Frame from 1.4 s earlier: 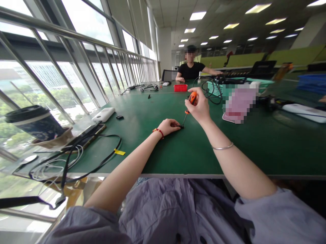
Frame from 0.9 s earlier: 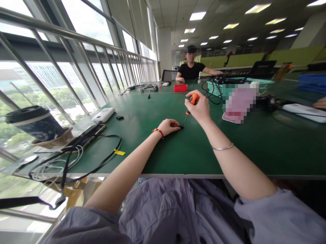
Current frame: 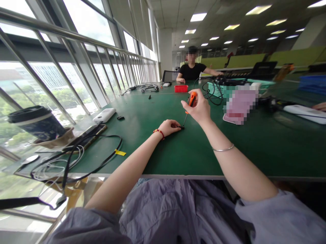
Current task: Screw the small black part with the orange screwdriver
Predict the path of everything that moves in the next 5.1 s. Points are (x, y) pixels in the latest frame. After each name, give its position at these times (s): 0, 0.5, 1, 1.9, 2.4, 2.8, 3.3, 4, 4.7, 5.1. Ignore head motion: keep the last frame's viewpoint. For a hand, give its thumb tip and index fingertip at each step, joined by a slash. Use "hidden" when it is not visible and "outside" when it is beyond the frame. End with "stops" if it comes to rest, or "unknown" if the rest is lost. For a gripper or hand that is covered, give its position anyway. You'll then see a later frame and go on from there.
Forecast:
right hand: (183, 102)/(188, 96) (185, 102)/(188, 98) (186, 102)/(189, 99) (185, 99)/(189, 102) (185, 100)/(190, 101) (185, 101)/(190, 99) (185, 101)/(189, 99) (183, 100)/(190, 102) (186, 99)/(190, 103) (185, 100)/(191, 99)

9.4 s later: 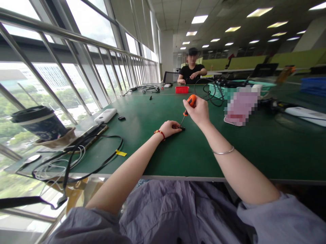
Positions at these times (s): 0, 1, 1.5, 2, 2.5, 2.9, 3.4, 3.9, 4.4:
right hand: (184, 100)/(191, 106) (184, 105)/(186, 104) (182, 106)/(185, 101) (182, 106)/(184, 101) (182, 106)/(183, 105) (181, 108)/(183, 102) stops

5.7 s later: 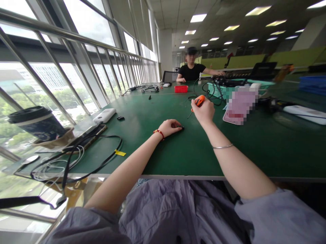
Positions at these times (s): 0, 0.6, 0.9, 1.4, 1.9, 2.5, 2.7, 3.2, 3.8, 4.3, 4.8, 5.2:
orange and black screwdriver: (197, 106) (189, 110) (185, 118) (184, 118) (184, 118) (184, 119) (184, 119) (184, 119) (184, 118) (186, 115) (199, 112) (197, 112)
small black part: (182, 128) (181, 126) (179, 122) (179, 122) (178, 122) (178, 123) (178, 123) (178, 123) (182, 127) (182, 127) (182, 127) (179, 126)
left hand: (182, 129)/(181, 127) (179, 128)/(180, 126) (178, 126)/(178, 125) (178, 125)/(177, 123) (177, 123)/(178, 123) (177, 124)/(178, 122) (178, 124)/(177, 123) (177, 124)/(177, 123) (177, 124)/(176, 123) (176, 121)/(176, 119) (182, 129)/(182, 128) (178, 127)/(178, 127)
right hand: (193, 101)/(194, 104) (184, 114)/(183, 112) (182, 123)/(181, 121) (181, 123)/(180, 121) (180, 124)/(180, 121) (181, 123)/(180, 121) (181, 124)/(180, 121) (180, 125)/(180, 122) (181, 123)/(179, 122) (183, 118)/(181, 117) (195, 114)/(194, 113) (194, 114)/(193, 114)

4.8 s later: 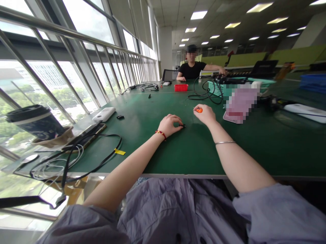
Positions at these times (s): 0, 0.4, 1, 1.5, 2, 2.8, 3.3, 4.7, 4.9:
orange and black screwdriver: (199, 110) (197, 111) (197, 111) (197, 111) (196, 111) (196, 111) (196, 109) (191, 106) (192, 105)
small black part: (182, 126) (179, 125) (134, 124) (133, 124) (135, 123) (137, 123) (176, 127) (179, 127) (180, 126)
left hand: (182, 127)/(182, 127) (177, 126)/(178, 125) (134, 121)/(129, 120) (134, 121)/(130, 121) unknown
right hand: (195, 113)/(193, 112) (194, 113)/(192, 112) (194, 113)/(192, 113) (194, 114)/(192, 113) (193, 114)/(192, 113) (193, 114)/(191, 113) (192, 111)/(192, 110) (187, 99)/(191, 104) (188, 100)/(191, 101)

